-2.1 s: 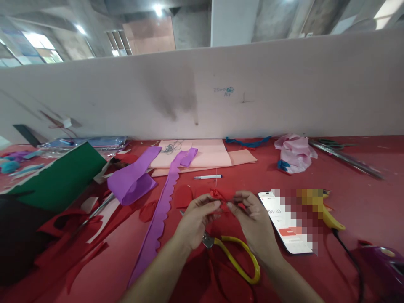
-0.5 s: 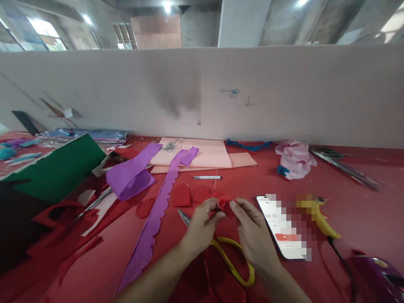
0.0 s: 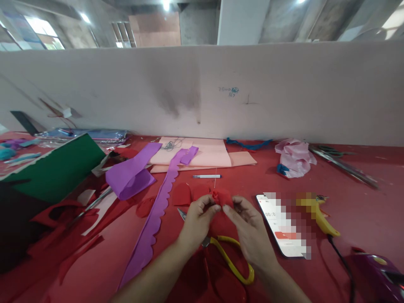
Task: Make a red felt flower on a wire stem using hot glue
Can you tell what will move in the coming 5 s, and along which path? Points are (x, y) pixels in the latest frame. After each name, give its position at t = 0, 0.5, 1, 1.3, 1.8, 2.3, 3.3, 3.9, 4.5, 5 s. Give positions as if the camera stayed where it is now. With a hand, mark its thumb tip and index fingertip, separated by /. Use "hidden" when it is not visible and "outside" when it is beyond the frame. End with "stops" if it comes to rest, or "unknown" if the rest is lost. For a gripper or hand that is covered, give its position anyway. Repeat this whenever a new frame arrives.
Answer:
left hand: (222, 207)/(226, 206) (220, 204)/(221, 205) (218, 202)/(214, 202) (220, 204)/(215, 199) (220, 205)/(220, 203) (222, 206)/(219, 208) (222, 206)/(218, 205) (219, 205)/(213, 204) (221, 207)/(218, 203) (216, 201)/(213, 201)
right hand: (228, 206)/(227, 202) (226, 205)/(226, 203) (220, 208)/(219, 208) (224, 205)/(221, 208) (223, 207)/(221, 211) (226, 205)/(224, 202) (229, 202)/(226, 208) (227, 204)/(224, 206) (222, 206)/(219, 207) (232, 207)/(226, 202)

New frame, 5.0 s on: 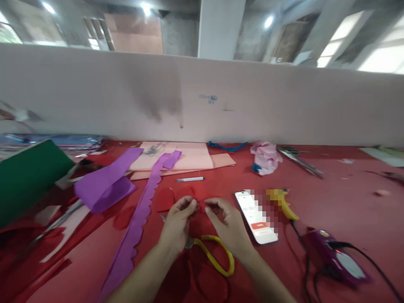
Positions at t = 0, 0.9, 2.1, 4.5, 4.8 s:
yellow hot glue gun: (280, 201) hidden (226, 213) hidden (276, 200)

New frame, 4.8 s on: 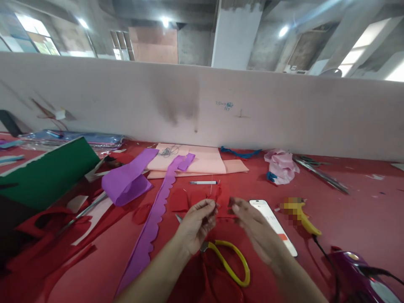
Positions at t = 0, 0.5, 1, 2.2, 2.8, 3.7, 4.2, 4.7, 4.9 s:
left hand: (216, 205)/(214, 206) (218, 203)/(217, 208) (218, 205)/(219, 206) (217, 212)/(221, 213) (220, 211)/(224, 208) (219, 209)/(219, 207) (215, 205)/(214, 201) (218, 208)/(213, 205) (218, 208)/(213, 207)
right hand: (240, 206)/(237, 201) (224, 204)/(224, 205) (225, 204)/(222, 203) (221, 208)/(221, 210) (224, 207)/(223, 209) (238, 212)/(237, 202) (256, 194)/(259, 188) (222, 212)/(220, 210) (223, 213)/(223, 209)

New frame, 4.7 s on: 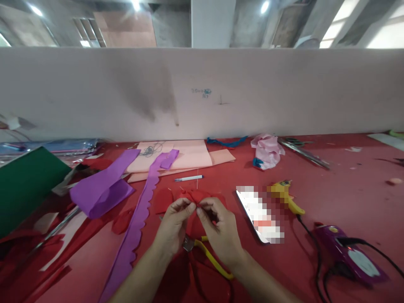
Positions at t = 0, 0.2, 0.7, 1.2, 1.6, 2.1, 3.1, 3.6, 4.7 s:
red felt flower on wire stem: (194, 200) (195, 201) (192, 201) (192, 200) (193, 200) (195, 200) (192, 205) (200, 218) (200, 207)
left hand: (196, 206)/(192, 204) (197, 206)/(193, 205) (194, 206)/(190, 198) (195, 206)/(193, 199) (196, 207)/(197, 200) (195, 207)/(200, 202) (194, 212)/(198, 209) (200, 225)/(202, 229) (199, 214)/(201, 212)
right hand: (201, 211)/(199, 208) (202, 211)/(202, 207) (203, 212)/(200, 211) (203, 216)/(198, 210) (204, 215)/(197, 212) (201, 213)/(202, 213) (198, 218)/(196, 221) (213, 202)/(199, 203) (236, 187)/(233, 191)

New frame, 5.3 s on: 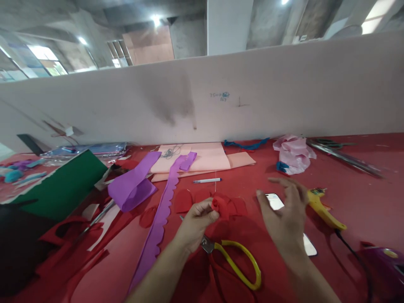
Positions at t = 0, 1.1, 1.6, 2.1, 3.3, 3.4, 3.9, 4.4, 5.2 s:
red felt flower on wire stem: (221, 207) (213, 202) (215, 203) (217, 204) (215, 201) (215, 201) (215, 201) (216, 204) (216, 205)
left hand: (220, 213)/(221, 211) (217, 208)/(217, 202) (220, 210)/(218, 202) (219, 213)/(222, 206) (217, 208)/(216, 203) (217, 208)/(215, 203) (216, 207)/(215, 204) (220, 211)/(221, 205) (218, 213)/(218, 206)
right hand: (262, 191)/(264, 187) (220, 215)/(217, 217) (221, 213)/(218, 216) (221, 216)/(222, 223) (221, 211)/(220, 212) stops

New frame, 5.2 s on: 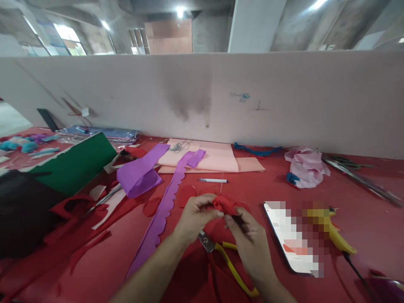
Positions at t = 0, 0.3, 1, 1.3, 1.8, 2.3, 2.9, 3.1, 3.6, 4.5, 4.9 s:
red felt flower on wire stem: (225, 206) (225, 204) (223, 206) (222, 208) (224, 205) (224, 204) (223, 201) (225, 201) (223, 200) (218, 199) (222, 202)
left hand: (227, 214)/(227, 207) (228, 213)/(230, 208) (227, 213)/(228, 212) (228, 216)/(228, 210) (215, 203)/(215, 198) (221, 208)/(218, 200) (228, 209)/(228, 206) (227, 208)/(226, 209) (224, 206)/(221, 206) (219, 200)/(217, 203) (226, 205)/(228, 203)
right hand: (227, 215)/(224, 214) (226, 215)/(223, 209) (225, 217)/(223, 214) (227, 216)/(223, 217) (231, 214)/(229, 216) (229, 213)/(227, 213) (232, 211)/(231, 206) (233, 210)/(230, 210) (231, 210)/(230, 212) (223, 218)/(221, 222) (226, 215)/(228, 208)

